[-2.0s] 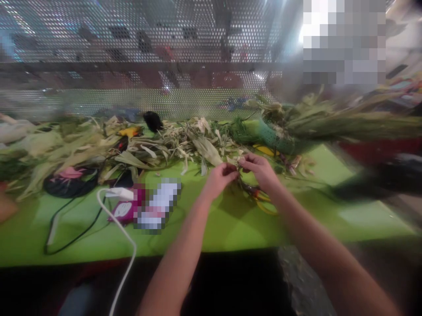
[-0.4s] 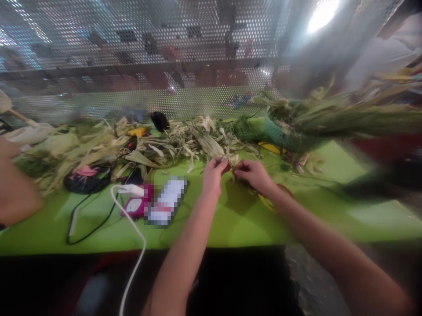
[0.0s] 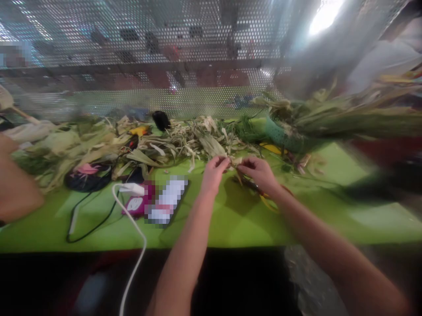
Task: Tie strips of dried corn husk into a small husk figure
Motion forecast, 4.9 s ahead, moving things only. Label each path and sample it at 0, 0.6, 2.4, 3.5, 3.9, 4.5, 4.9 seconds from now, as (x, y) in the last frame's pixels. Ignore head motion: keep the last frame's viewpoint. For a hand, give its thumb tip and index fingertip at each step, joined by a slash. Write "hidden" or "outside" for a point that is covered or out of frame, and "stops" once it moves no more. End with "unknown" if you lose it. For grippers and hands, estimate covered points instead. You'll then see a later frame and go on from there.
yellow-handled scissors: (267, 196) (267, 196) (295, 182) (277, 182) (278, 179) (281, 183) (273, 188)
small tied husk figure: (233, 165) (234, 166) (235, 169) (236, 174) (236, 173) (236, 168) (235, 164)
left hand: (231, 159)/(228, 161) (233, 159)/(230, 161) (239, 164)/(237, 162) (244, 168)/(242, 167) (243, 167)/(241, 165) (237, 162)/(234, 157) (233, 161)/(231, 155)
right hand: (237, 168)/(240, 168) (236, 170)/(241, 172) (290, 185)/(283, 168) (270, 186)/(267, 179) (271, 183)/(271, 179) (278, 190)/(277, 179) (273, 191)/(272, 184)

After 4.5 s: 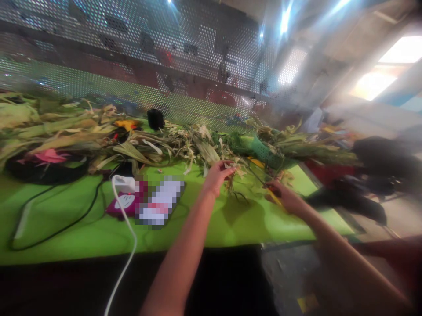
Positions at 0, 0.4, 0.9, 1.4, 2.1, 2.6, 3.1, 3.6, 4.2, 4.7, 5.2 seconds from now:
yellow-handled scissors: (269, 189) (262, 194) (260, 200) stops
large pale green corn husk: (208, 153) (208, 153) (208, 153) (208, 153) (208, 153) (208, 153) (208, 153) (208, 153) (208, 153) (208, 153) (215, 162)
left hand: (236, 168)/(232, 164) (233, 167)/(230, 162) (240, 171)/(234, 166) (246, 178)/(242, 173) (238, 170)/(235, 171) (239, 174)/(235, 173) (237, 172)/(232, 170) (230, 164)/(225, 165) (213, 133)/(210, 133) (213, 126)/(210, 125) (216, 148)/(220, 146)
right hand: (264, 196)/(262, 187) (260, 197)/(258, 191) (257, 178)/(252, 172) (245, 163)/(248, 166) (244, 163)/(245, 166) (242, 163)/(241, 163) (244, 163)/(241, 163) (237, 181)/(239, 182) (250, 217)/(246, 212) (250, 222)/(245, 219) (253, 223)/(249, 223)

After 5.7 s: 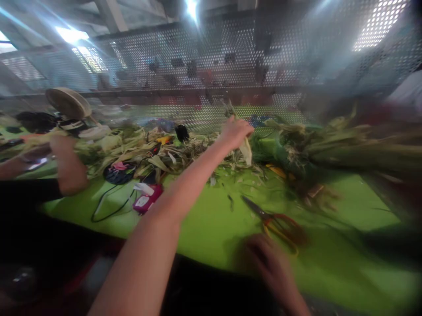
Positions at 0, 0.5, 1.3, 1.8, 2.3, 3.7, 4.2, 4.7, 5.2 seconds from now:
large pale green corn husk: (244, 147) (258, 168) stops
left hand: (245, 136)/(249, 140) (238, 167)/(233, 166) (223, 146)/(219, 142) (220, 149)/(218, 147) (224, 145)/(220, 140) (210, 175)/(217, 175) (208, 159)/(213, 159) (206, 133)/(202, 131) unknown

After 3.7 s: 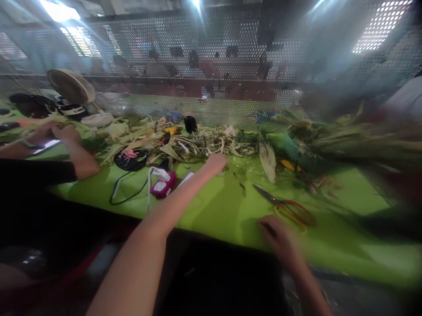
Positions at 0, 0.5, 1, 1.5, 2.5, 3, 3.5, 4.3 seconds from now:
left hand: (220, 165)/(226, 165) (220, 150)/(224, 149) (220, 123)/(217, 122) unknown

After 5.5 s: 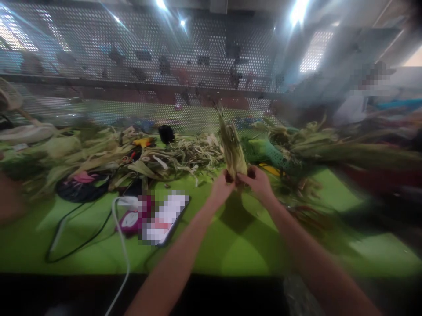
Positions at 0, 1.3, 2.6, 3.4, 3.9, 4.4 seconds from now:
large pale green corn husk: (233, 153) (242, 158) (235, 166) (239, 168) (246, 160) (254, 160)
left hand: (240, 181)/(235, 174) (231, 173)/(229, 173) (220, 171)/(216, 172) (220, 169)/(218, 170) (215, 170)/(211, 168) (228, 168)/(225, 175)
right hand: (238, 175)/(247, 178) (242, 174)/(242, 172) (243, 169)/(240, 171) (243, 168)/(246, 174) (241, 172)/(244, 175) (247, 164)/(246, 174)

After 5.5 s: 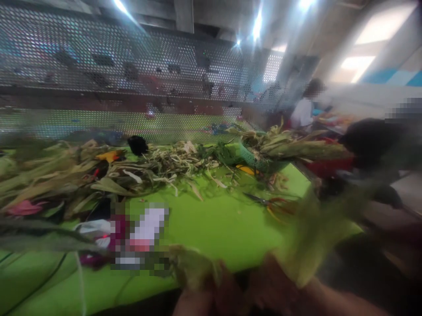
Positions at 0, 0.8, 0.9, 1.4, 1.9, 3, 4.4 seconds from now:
yellow-handled scissors: (274, 205) (274, 205) (274, 205) (274, 205) (274, 205) hidden (263, 204)
large pale green corn husk: (313, 237) (225, 167) (227, 169) (237, 178) (279, 182) (227, 174) (234, 187)
left hand: (223, 263)/(212, 297) (236, 191)/(235, 184) (241, 191)/(237, 186) (247, 185)/(252, 197) (276, 192)/(270, 192) (222, 177)/(223, 184) (235, 188)/(236, 193)
right hand: (277, 259)/(290, 295) (227, 171)/(223, 175) (233, 170)/(228, 170) (262, 183)/(259, 177) (292, 182)/(283, 174) unknown

